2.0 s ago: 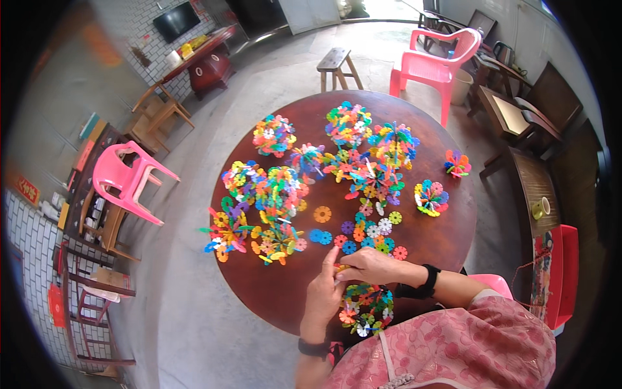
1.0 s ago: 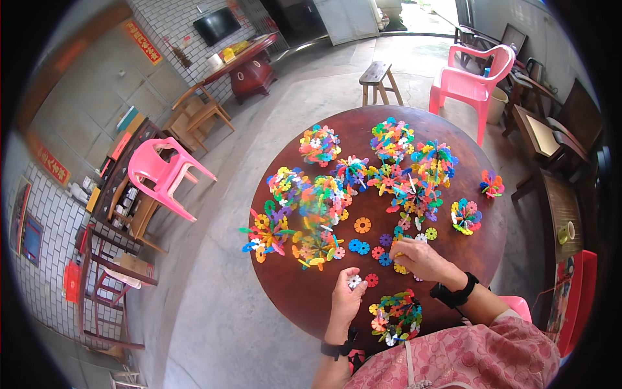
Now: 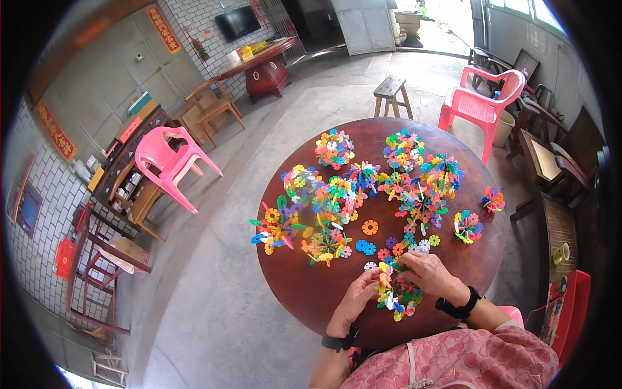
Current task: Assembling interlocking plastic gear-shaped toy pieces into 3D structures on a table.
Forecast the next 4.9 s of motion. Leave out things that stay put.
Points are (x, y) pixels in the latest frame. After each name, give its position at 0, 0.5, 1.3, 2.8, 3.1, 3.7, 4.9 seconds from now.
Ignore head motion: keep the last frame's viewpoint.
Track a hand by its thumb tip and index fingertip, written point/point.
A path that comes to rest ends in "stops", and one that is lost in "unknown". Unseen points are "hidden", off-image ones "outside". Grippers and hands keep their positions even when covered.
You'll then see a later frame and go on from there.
multicolored gear-piece structure: (398, 290) (393, 278) (384, 269) (383, 273) (396, 275) (397, 283) (384, 287)
lime green gear piece: hidden hidden hidden hidden hidden (400, 281) (425, 245)
left hand: (379, 280)/(384, 267) (380, 285)/(376, 272) (382, 279)/(370, 254) (379, 290)/(363, 257) (363, 287)/(364, 262) (400, 294)/(391, 259) (367, 284)/(367, 274)
right hand: (401, 274)/(403, 265) (399, 264)/(396, 250) (395, 278)/(396, 267) (407, 261)/(416, 248) (413, 258)/(406, 251) (404, 274)/(402, 268) (416, 252)/(421, 255)

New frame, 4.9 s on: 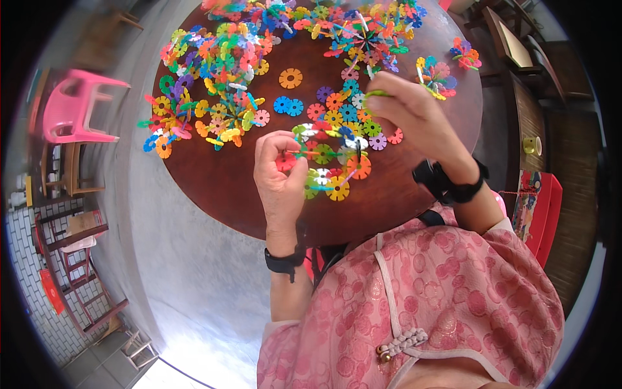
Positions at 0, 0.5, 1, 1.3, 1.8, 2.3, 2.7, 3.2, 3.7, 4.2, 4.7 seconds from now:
multicolored gear-piece structure: (326, 160) (335, 169) (340, 170) (358, 185) (354, 182) (343, 180) (344, 190) (332, 180) (349, 198) stops
lime green gear piece: (379, 94) (360, 104) (344, 114) (335, 119) stops
red gear piece: hidden hidden (326, 134) (401, 110) (526, 85) (412, 97) (351, 112) stops
short chain of gear pieces: hidden hidden hidden hidden hidden (350, 170) (333, 170) (394, 116) (379, 101) (338, 144) (256, 194)
left hand: (300, 159)/(296, 146) (328, 158)/(306, 127) (346, 167)/(310, 125) (363, 188)/(345, 149) (347, 185)/(331, 158) (351, 182)/(331, 147) (352, 183)/(336, 156) (324, 169)/(301, 161) (316, 138)/(290, 123) (322, 154)/(317, 135) (241, 155)/(258, 151)
right hand: (367, 105)/(375, 110) (327, 154)/(343, 136) (331, 139)/(343, 129) (348, 164)/(362, 153) (507, 84)/(502, 75) (345, 133)/(351, 120) (336, 176)/(345, 166) (389, 99)/(392, 118) (400, 59)/(378, 48) (346, 134)/(356, 127) (528, 83)/(520, 86)

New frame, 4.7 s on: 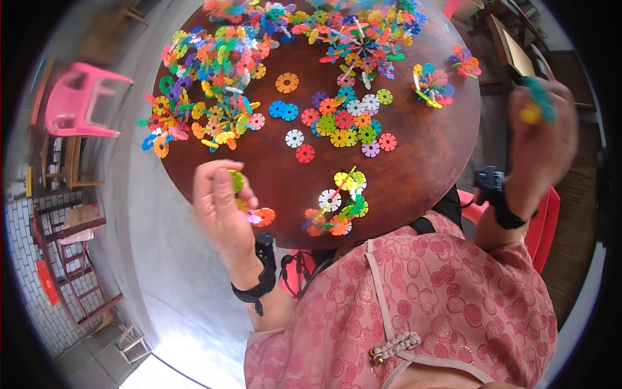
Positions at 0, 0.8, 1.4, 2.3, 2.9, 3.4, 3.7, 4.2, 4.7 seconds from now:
yellow gear piece: hidden hidden hidden hidden (345, 180) (410, 115) (350, 133) (313, 154) (275, 177)
orange gear piece: hidden hidden hidden (310, 121) (329, 190) (282, 162) (287, 159) (296, 153) (305, 148)
teal gear piece: hidden hidden hidden hidden (356, 169) (424, 106) (359, 120) (336, 149) (427, 111)
left hand: (231, 162)/(248, 157) (332, 204)/(332, 197) (269, 178)/(261, 182) (309, 126)/(298, 124) (327, 190)/(316, 186) (284, 164)/(273, 166) (308, 133)/(302, 125) (349, 160)/(335, 148) (296, 171)/(276, 167)
right hand: (522, 91)/(515, 94) (348, 186)/(359, 182) (415, 118)/(417, 120) (333, 114)/(328, 106) (363, 178)/(378, 158) (426, 114)/(435, 109) (361, 125)/(374, 118) (343, 155)/(354, 148) (431, 113)/(433, 107)

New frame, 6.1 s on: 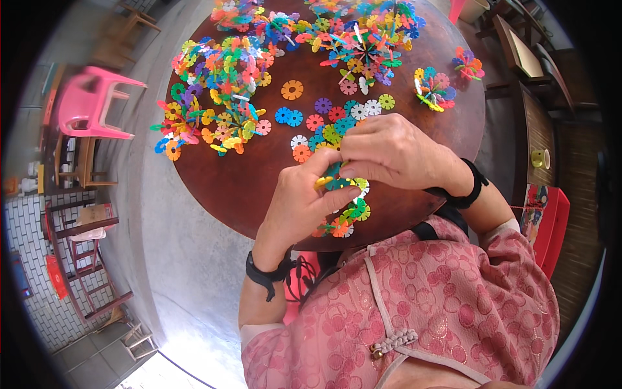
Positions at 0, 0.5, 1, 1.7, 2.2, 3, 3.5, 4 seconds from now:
lilac gear piece: hidden hidden hidden (266, 236) (328, 178) (299, 154) (327, 157) (342, 170)
left hand: (360, 188)/(344, 162) (309, 177)/(296, 163) (352, 184)/(351, 137) (290, 228)/(270, 197) (339, 176)/(327, 122) (305, 169)/(305, 123) (326, 167)/(325, 110) (344, 183)/(370, 130)
right hand: (347, 176)/(358, 159) (387, 109)/(388, 100) (340, 165)/(345, 176) (442, 84)/(436, 80) (345, 139)/(353, 125) (364, 111)/(362, 106) (342, 155)/(336, 143) (345, 167)/(337, 163)

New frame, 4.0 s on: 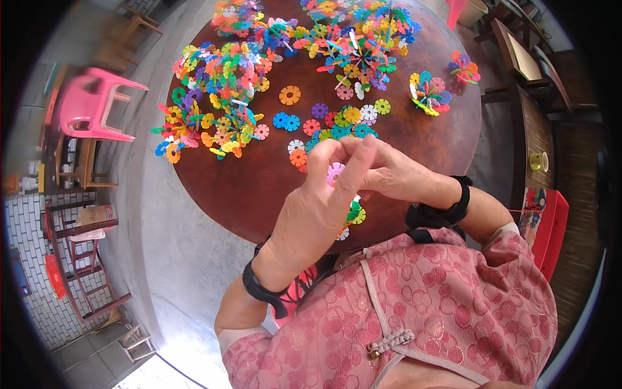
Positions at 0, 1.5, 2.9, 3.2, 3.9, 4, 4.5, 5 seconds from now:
multicolored gear-piece structure: (352, 214) (352, 214) (355, 219) (354, 235) (312, 166) (312, 162) (333, 189) (362, 213)
lilac gear piece: (336, 174) (357, 100) stops
left hand: (338, 187)/(363, 134) (314, 186)/(298, 154) (355, 215)/(355, 198) (354, 236)/(357, 224) (326, 180)/(284, 141) (309, 173)/(284, 139) (337, 186)/(333, 164) (367, 218)/(365, 204)
right hand: (339, 171)/(332, 167) (353, 88)/(352, 78) (357, 224)/(361, 199) (372, 209)/(372, 205) (355, 151)/(347, 115) (354, 157)/(347, 115) (362, 180)/(353, 167) (375, 224)/(372, 217)

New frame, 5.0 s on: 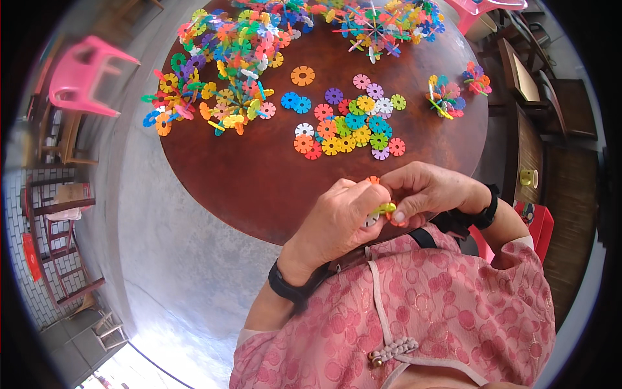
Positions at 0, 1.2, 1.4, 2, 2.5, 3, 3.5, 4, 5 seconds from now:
multicolored gear-piece structure: (381, 207) (345, 185) (366, 198) (353, 192) (354, 192) (385, 230) (357, 203) (357, 203) (313, 189)
red and white joined gear pieces: hidden hidden hidden hidden (334, 168) (373, 205) (364, 156) (348, 181) hidden
left hand: (380, 213)/(383, 198) (357, 188)/(339, 137) (366, 201)/(360, 147) (338, 170)/(325, 132) (354, 179)/(336, 141) (387, 215)/(387, 196) (344, 169)/(343, 162) (346, 172)/(347, 191) (305, 164)/(299, 161)
right hand: (393, 220)/(387, 212) (355, 187)/(358, 165) (354, 202)/(349, 192) (369, 120)/(362, 110) (355, 172)/(349, 159) (398, 212)/(407, 202) (384, 157)/(389, 146) (375, 183)/(380, 174) (362, 242)/(335, 235)

